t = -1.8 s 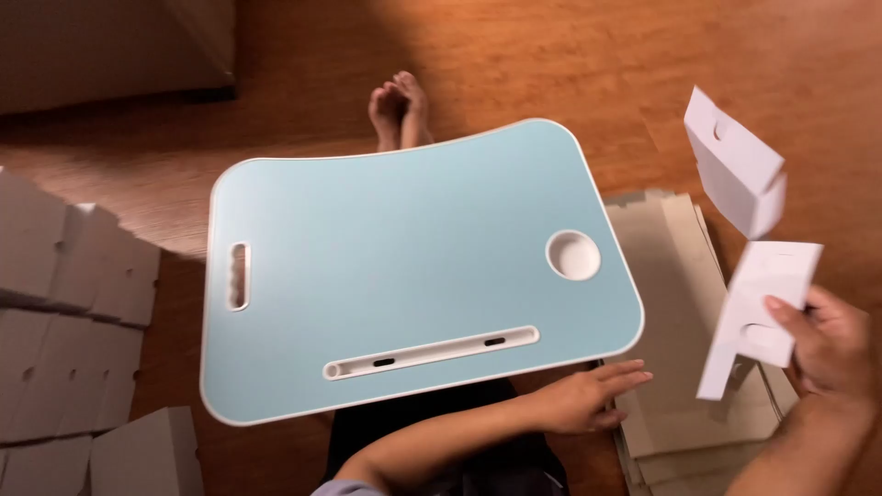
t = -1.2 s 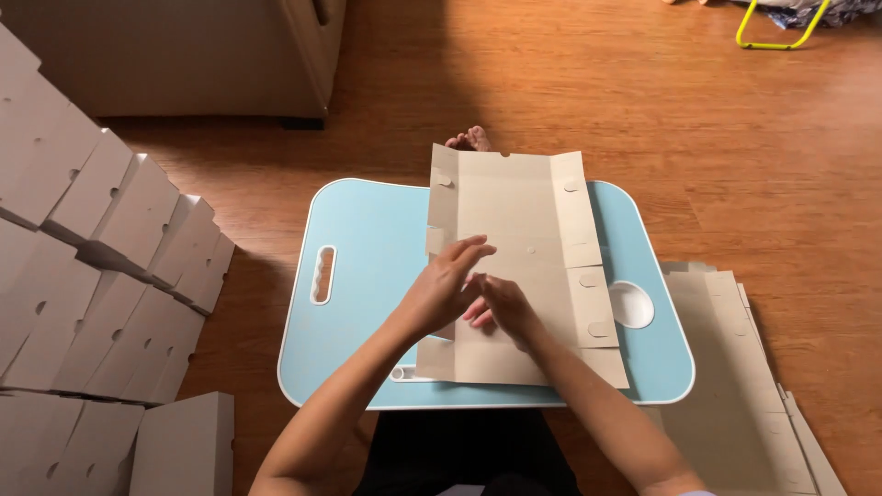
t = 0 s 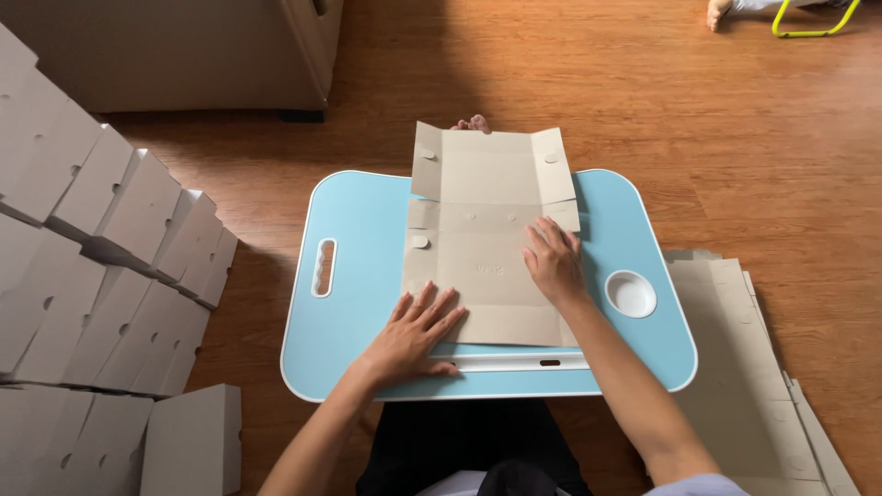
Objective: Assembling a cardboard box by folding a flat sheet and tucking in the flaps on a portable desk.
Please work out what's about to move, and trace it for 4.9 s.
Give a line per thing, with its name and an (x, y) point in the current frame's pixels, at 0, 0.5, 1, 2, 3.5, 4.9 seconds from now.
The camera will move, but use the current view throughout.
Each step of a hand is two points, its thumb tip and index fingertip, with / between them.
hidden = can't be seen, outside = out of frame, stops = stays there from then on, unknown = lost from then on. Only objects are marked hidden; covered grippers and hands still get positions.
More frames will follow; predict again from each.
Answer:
white and tan cardboard box blank: (492, 234) (520, 257) (513, 240) (517, 242) (510, 226) (500, 231)
left hand: (460, 374)/(463, 310) (456, 390)/(471, 331) (443, 336)/(443, 327) (507, 369)/(511, 319) (437, 327)/(449, 313) (510, 276)/(508, 244)
right hand: (521, 248)/(525, 227) (548, 411)/(548, 336) (594, 342)/(591, 324) (490, 364)/(499, 316) (613, 325)/(599, 310) (500, 249)/(506, 220)

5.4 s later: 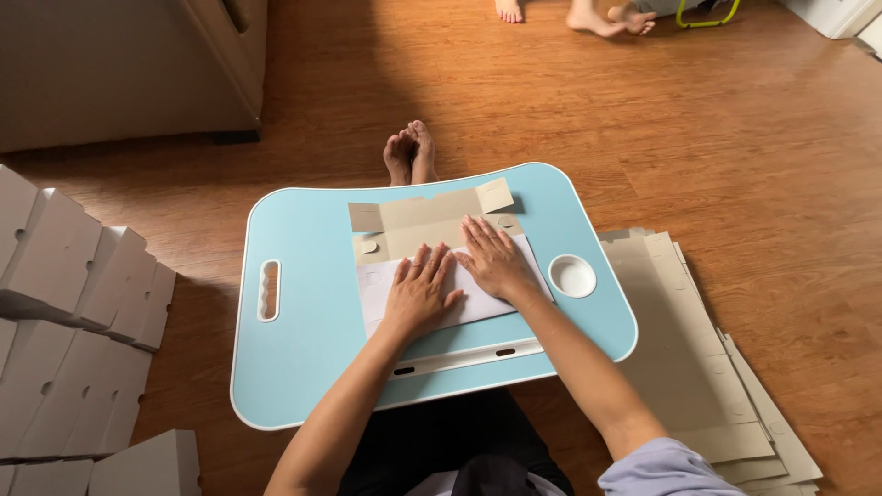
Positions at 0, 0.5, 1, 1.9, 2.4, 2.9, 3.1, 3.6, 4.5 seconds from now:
left hand: (460, 292)/(450, 255) (452, 283)/(443, 249) (452, 284)/(444, 248) (450, 279)/(442, 248) (425, 272)/(418, 243) (426, 271)/(429, 248) (424, 271)/(429, 247) (426, 265)/(411, 236) (411, 260)/(385, 258)
right hand: (456, 255)/(465, 227) (452, 253)/(444, 235) (452, 257)/(444, 246) (456, 255)/(449, 247) (469, 244)/(465, 240) (455, 228)/(457, 220) (441, 212)/(438, 189) (436, 206)/(434, 185) (464, 229)/(457, 223)

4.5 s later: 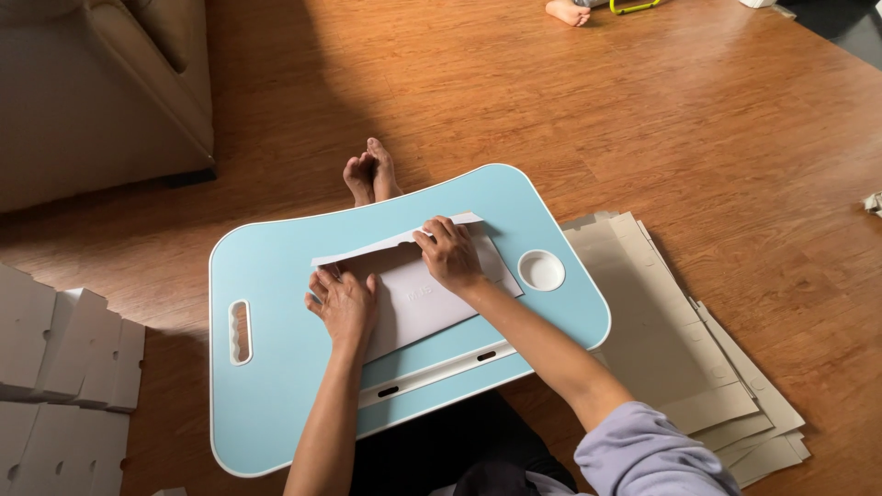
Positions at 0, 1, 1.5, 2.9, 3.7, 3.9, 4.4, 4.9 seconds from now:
left hand: (376, 279)/(350, 281) (394, 278)/(384, 251) (404, 268)/(392, 243) (387, 266)/(371, 240) (369, 262)/(350, 241) (355, 261)/(340, 241) (346, 267)/(324, 242) (335, 324)/(306, 287)
right hand: (424, 241)/(416, 237) (418, 253)/(411, 242) (406, 261)/(398, 237) (396, 267)/(381, 244) (457, 233)/(467, 210) (463, 230)/(466, 209) (473, 228)/(469, 208) (500, 224)/(505, 199)

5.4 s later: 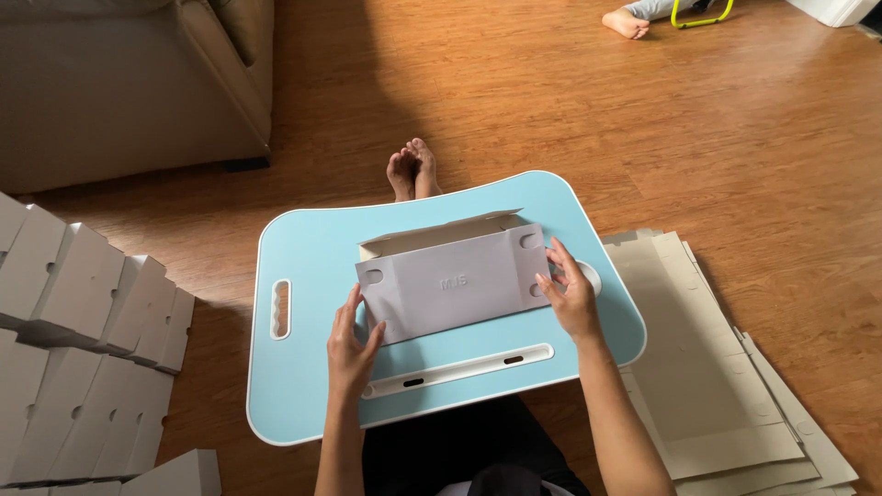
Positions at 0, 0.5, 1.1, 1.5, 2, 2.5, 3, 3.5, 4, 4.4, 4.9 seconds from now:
white and tan cardboard box blank: (455, 277) (459, 301) (443, 312) (449, 307) (444, 301) stops
left hand: (384, 325)/(358, 285) (384, 385)/(349, 334) (373, 411)/(399, 370) (369, 401)/(397, 363) (449, 402)/(454, 363) (411, 399)/(384, 354) (386, 406)/(381, 407) (384, 416)/(391, 415) (404, 424)/(380, 349) (420, 416)/(389, 346) (442, 410)/(459, 391)
right hand: (538, 278)/(553, 238) (568, 335)/(573, 321) (588, 368)/(555, 336) (486, 417)/(474, 379) (473, 417)/(465, 376) (533, 365)/(536, 332) (556, 365)/(571, 319) (558, 366)/(560, 333) (506, 398)/(536, 331) (525, 395)/(501, 363) (526, 389)/(500, 377)

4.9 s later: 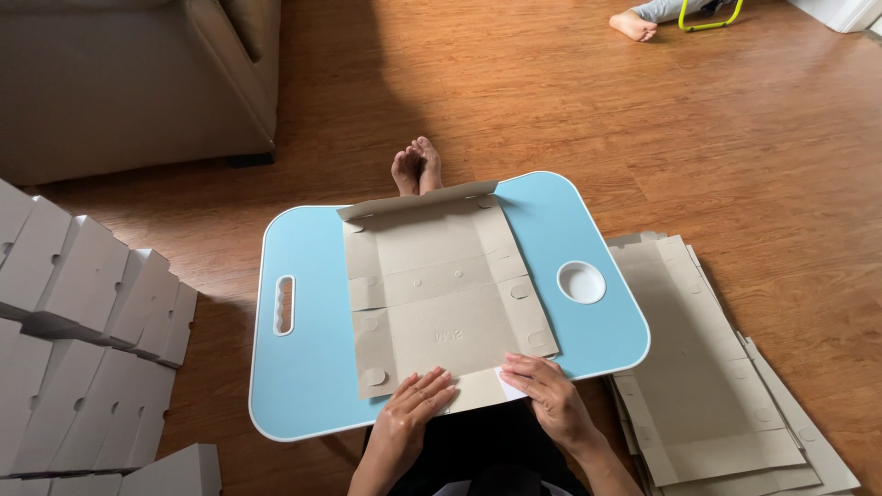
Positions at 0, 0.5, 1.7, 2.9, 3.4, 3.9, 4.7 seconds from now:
left hand: (441, 408)/(458, 389) (461, 431)/(476, 380) (472, 423)/(500, 379) (373, 370)/(351, 337) (395, 365)/(373, 326) (430, 379)/(434, 340) (492, 383)/(485, 339)
right hand: (526, 388)/(499, 376) (502, 408)/(492, 369) (513, 339)/(508, 311) (489, 361)/(478, 340) (489, 360)/(477, 341) (490, 361)/(478, 341) (516, 312)/(507, 293)

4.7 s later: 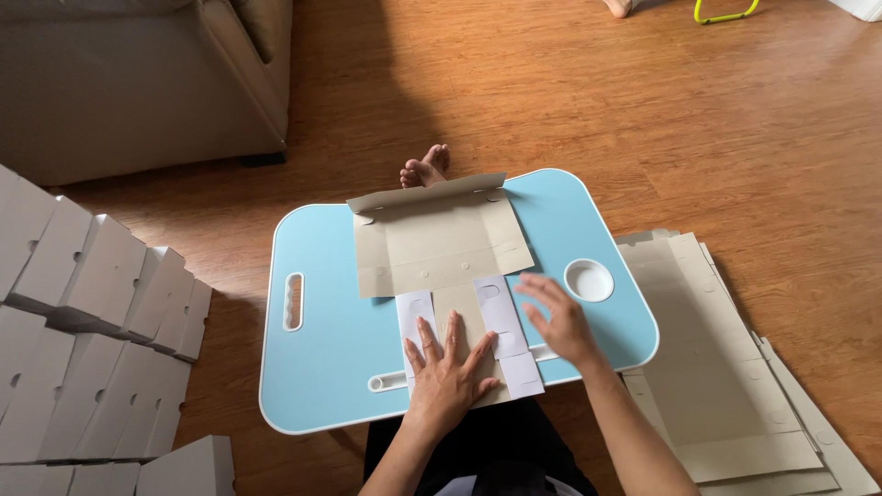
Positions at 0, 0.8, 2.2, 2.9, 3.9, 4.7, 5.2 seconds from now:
white and tan cardboard box blank: (449, 291) (445, 289) (447, 291) (450, 292) (447, 292) (450, 306) (450, 311)
left hand: (499, 377)/(493, 333) (497, 376)/(491, 333) (402, 266)/(389, 220) (425, 255)/(428, 226) (411, 252)/(419, 233) (393, 243)/(398, 234) (395, 248)/(402, 234)
right hand: (524, 306)/(515, 287) (470, 264)/(457, 255) (471, 252)/(461, 255) (467, 242)/(463, 243) (470, 241)/(464, 242) (469, 258)/(453, 243) (462, 234)/(461, 235)

